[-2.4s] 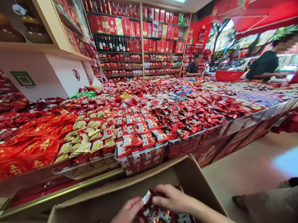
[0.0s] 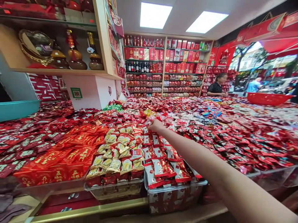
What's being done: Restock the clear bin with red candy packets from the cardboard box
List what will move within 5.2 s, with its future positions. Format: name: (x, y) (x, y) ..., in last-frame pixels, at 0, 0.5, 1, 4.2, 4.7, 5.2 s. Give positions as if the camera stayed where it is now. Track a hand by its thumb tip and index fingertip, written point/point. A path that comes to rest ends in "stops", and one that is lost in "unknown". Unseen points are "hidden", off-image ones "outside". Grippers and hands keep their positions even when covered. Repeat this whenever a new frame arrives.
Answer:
red and white candy packet: hidden hidden outside (154, 119) hidden hidden

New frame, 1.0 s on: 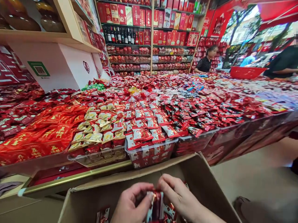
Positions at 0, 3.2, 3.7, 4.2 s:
red and white candy packet: (155, 206) (134, 96) hidden hidden
right hand: (159, 182)/(164, 194) (135, 99)/(137, 101) (148, 105)/(148, 108) (158, 163)/(166, 176)

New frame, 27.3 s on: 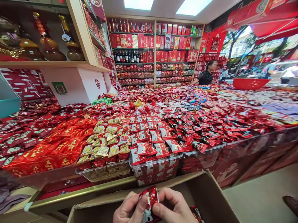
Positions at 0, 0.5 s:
red and white candy packet: (149, 204) (128, 169)
right hand: (154, 207)/(159, 209) (156, 198)/(157, 203)

